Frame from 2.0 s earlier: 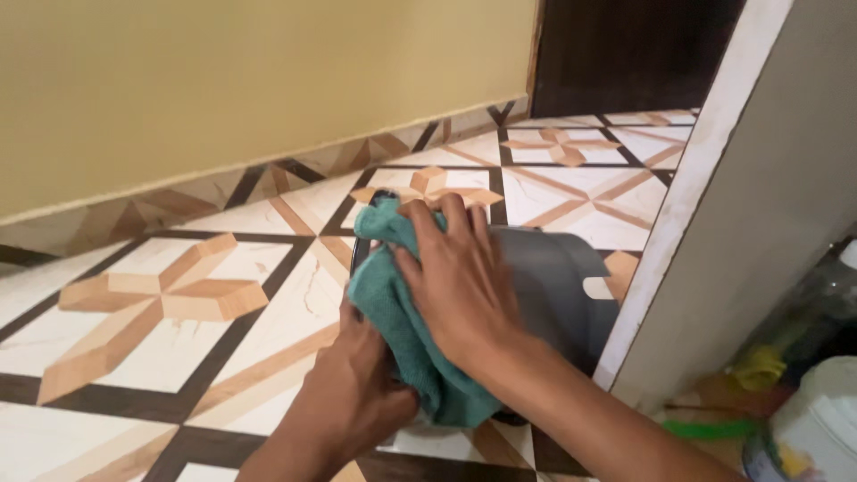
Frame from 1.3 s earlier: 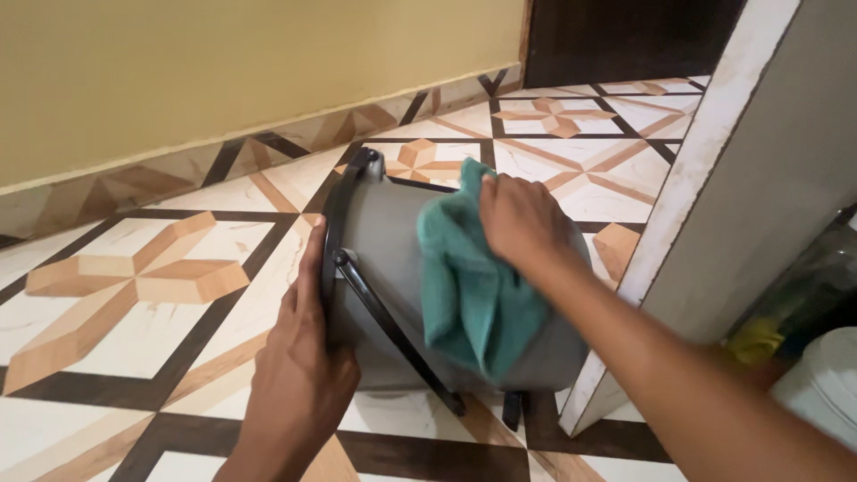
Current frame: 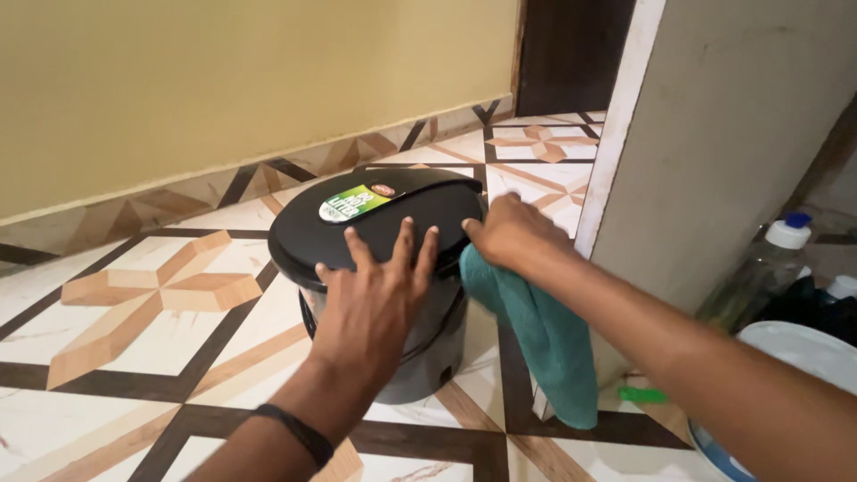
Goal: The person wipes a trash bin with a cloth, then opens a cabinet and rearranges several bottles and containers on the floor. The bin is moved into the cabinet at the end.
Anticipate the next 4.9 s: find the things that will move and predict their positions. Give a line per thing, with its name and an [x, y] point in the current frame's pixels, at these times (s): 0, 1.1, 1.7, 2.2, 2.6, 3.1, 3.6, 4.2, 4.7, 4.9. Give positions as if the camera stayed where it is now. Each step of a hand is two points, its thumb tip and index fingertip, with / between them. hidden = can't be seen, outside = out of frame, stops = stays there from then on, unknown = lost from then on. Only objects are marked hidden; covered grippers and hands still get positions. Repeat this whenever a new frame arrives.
gray pedal bin with black lid: [382, 274] [387, 279] [410, 319] [455, 263] [455, 263] hidden hidden hidden hidden hidden
teal cloth: [542, 335] [202, 452] hidden hidden hidden hidden hidden hidden hidden hidden
left hand: [391, 302]/[427, 220] [333, 233]/[309, 222] [399, 239]/[367, 238] [652, 207]/[610, 222] outside/[803, 104] outside outside outside outside outside
right hand: [462, 223]/[504, 210] [426, 220]/[471, 189] [460, 272]/[475, 245] [669, 156]/[625, 177] outside outside outside outside outside outside

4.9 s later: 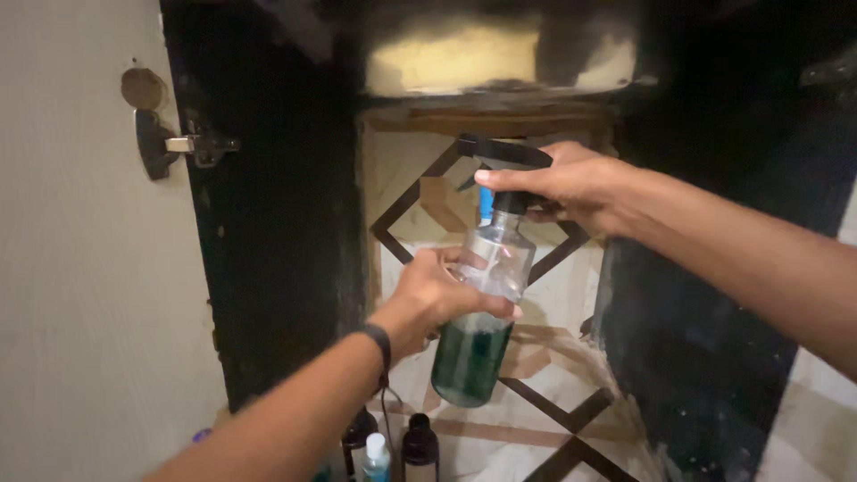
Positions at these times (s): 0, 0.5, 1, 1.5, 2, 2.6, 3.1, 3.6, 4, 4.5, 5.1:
spray bottle of green liquid: [485, 295] [374, 305] [380, 296] [486, 394] [576, 373] [598, 387] [616, 396] stops
yellow dish soap bottle: [202, 439] [202, 439] [202, 439] [202, 439] [202, 439] [202, 439] [202, 439] [202, 439] [202, 439] outside [387, 285]
left hand: [510, 313]/[484, 270] [409, 264]/[433, 253] [428, 275]/[429, 263] [483, 381]/[468, 364] [584, 343]/[557, 325] [597, 359]/[570, 313] [599, 357]/[573, 303] [400, 335]/[388, 297] [202, 474]/[204, 444] [215, 416]/[218, 362] [434, 287]/[408, 226]
right hand: [478, 184]/[491, 181] [383, 161]/[373, 181] [401, 174]/[378, 188] [482, 326]/[489, 320] [576, 340]/[587, 330] [605, 341]/[619, 337] [607, 355]/[613, 312] [477, 313]/[456, 264] [260, 459]/[233, 403] [232, 444]/[240, 363] [405, 190]/[441, 188]

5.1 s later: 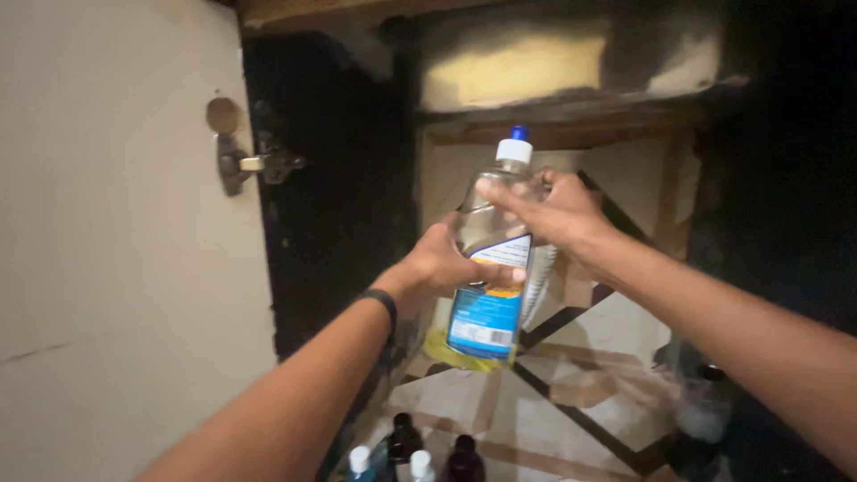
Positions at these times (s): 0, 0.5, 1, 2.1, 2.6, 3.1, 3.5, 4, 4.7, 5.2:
yellow dish soap bottle: [487, 268] [562, 295] [617, 321] [708, 450] [714, 463] stops
brown bottle with black cap: [463, 462] [463, 462] [463, 462] [463, 462] [463, 462] [463, 462] outside [467, 395] [487, 356] [565, 345]
left hand: [522, 276]/[489, 223] [596, 220]/[608, 276] [662, 273]/[621, 281] [649, 417]/[626, 389] [607, 397]/[587, 373] [453, 405]/[448, 355] [401, 463]/[401, 400] [493, 422]/[471, 373] [534, 356]/[534, 348] [611, 350]/[575, 301]
right hand: [490, 188]/[518, 189] [611, 136]/[599, 104] [634, 172]/[628, 162] [697, 382]/[699, 379] [698, 385]/[694, 377] [543, 417]/[512, 368] outside/[437, 454] [462, 358]/[488, 350] [524, 264]/[544, 276] [563, 292]/[581, 284]

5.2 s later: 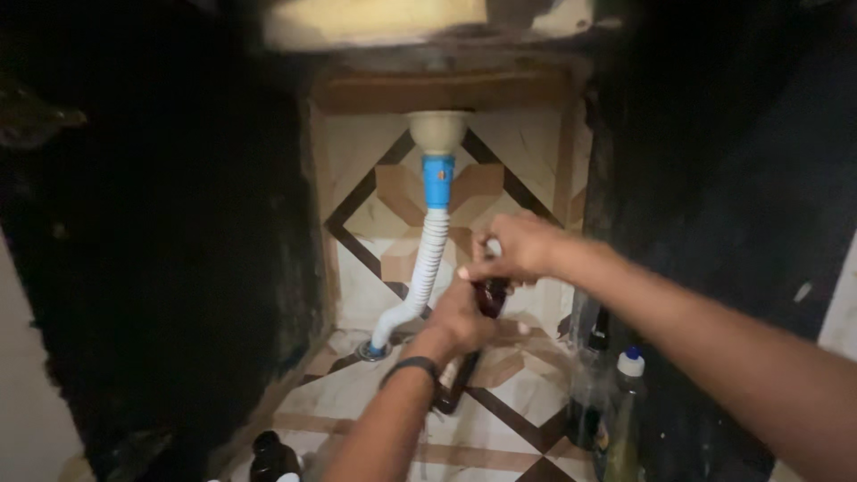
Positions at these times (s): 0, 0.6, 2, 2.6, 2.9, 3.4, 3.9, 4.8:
brown bottle with black cap: [473, 335] [544, 376] [550, 387] stops
brown bottle with black cap: [272, 458] [272, 458] [272, 458] [272, 458] [276, 466] [283, 479] [257, 341] [530, 375]
left hand: [521, 334]/[483, 282] [489, 396]/[457, 363] [467, 377]/[449, 348] [449, 354]/[431, 319] [398, 324]/[382, 285] [245, 432]/[232, 385] [292, 410]/[257, 328] [498, 373]/[465, 322]
right hand: [466, 276]/[487, 264] [549, 362]/[537, 346] [556, 348]/[546, 350] [556, 353]/[537, 328] [476, 340]/[459, 302] [280, 456]/[268, 439] [264, 295]/[286, 294] [519, 347]/[512, 307]

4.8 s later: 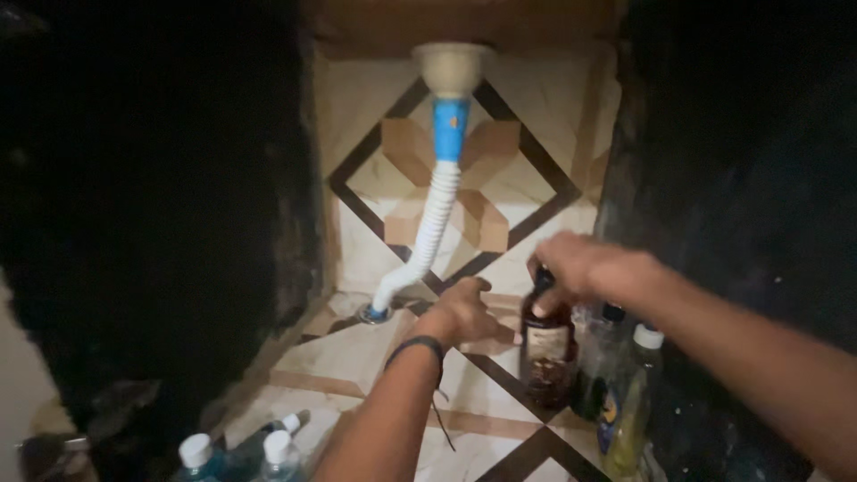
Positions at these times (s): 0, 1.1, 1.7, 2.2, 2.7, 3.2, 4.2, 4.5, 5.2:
brown bottle with black cap: [548, 345] [580, 377] stops
small blue-labeled bottle with white cap: [280, 459] hidden [313, 461] [245, 386] [335, 278] [535, 356] [541, 365] stops
small blue-labeled bottle with white cap: [200, 461] [200, 461] [200, 461] [200, 461] [200, 461] [200, 461] [200, 461] [200, 461] [255, 425]
left hand: [513, 342]/[481, 287] [444, 328]/[430, 300] [220, 445]/[244, 390] [290, 400]/[266, 365] [364, 308]/[350, 287] [512, 370]/[474, 316] [461, 369]/[439, 319] [353, 323]/[340, 297] [237, 435]/[240, 380]
right hand: [537, 315]/[533, 272] [566, 313]/[556, 272] [314, 459]/[285, 426] [276, 337]/[288, 329] [368, 198]/[407, 234] [541, 331]/[529, 313] [559, 349]/[544, 331] [450, 302]/[445, 298] [279, 421]/[275, 405]

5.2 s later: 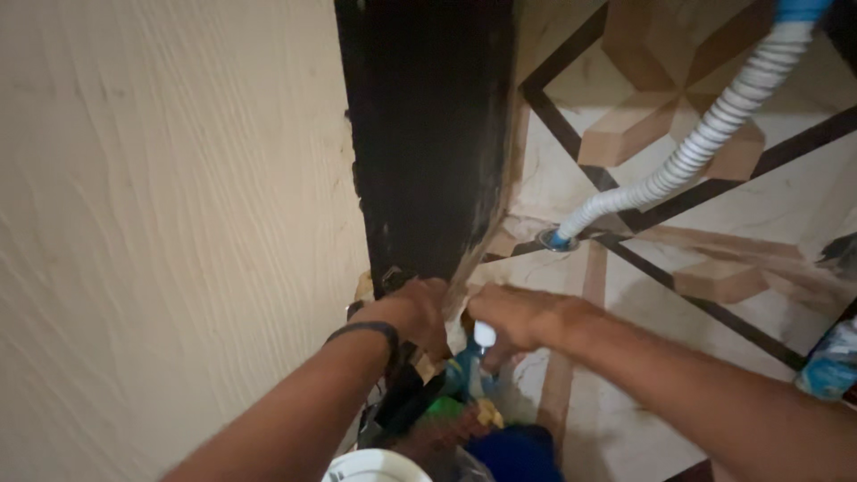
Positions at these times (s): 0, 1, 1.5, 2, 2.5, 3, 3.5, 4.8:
small blue-labeled bottle with white cap: [474, 364] [819, 324] [844, 404] [853, 387] stops
small blue-labeled bottle with white cap: [495, 368] [495, 368] [495, 368] [495, 368] [495, 368] [527, 327] [623, 162] [818, 350]
left hand: [444, 365]/[435, 304] outside/[809, 307] [803, 394]/[794, 354] [705, 353]/[678, 307] [466, 338]/[455, 283] [469, 339]/[470, 289] [584, 233]/[554, 195] [746, 363]/[691, 311]
right hand: [490, 363]/[479, 342] outside outside outside [538, 322]/[498, 296] [552, 346]/[542, 313] [605, 100]/[619, 148] [807, 332]/[789, 312]

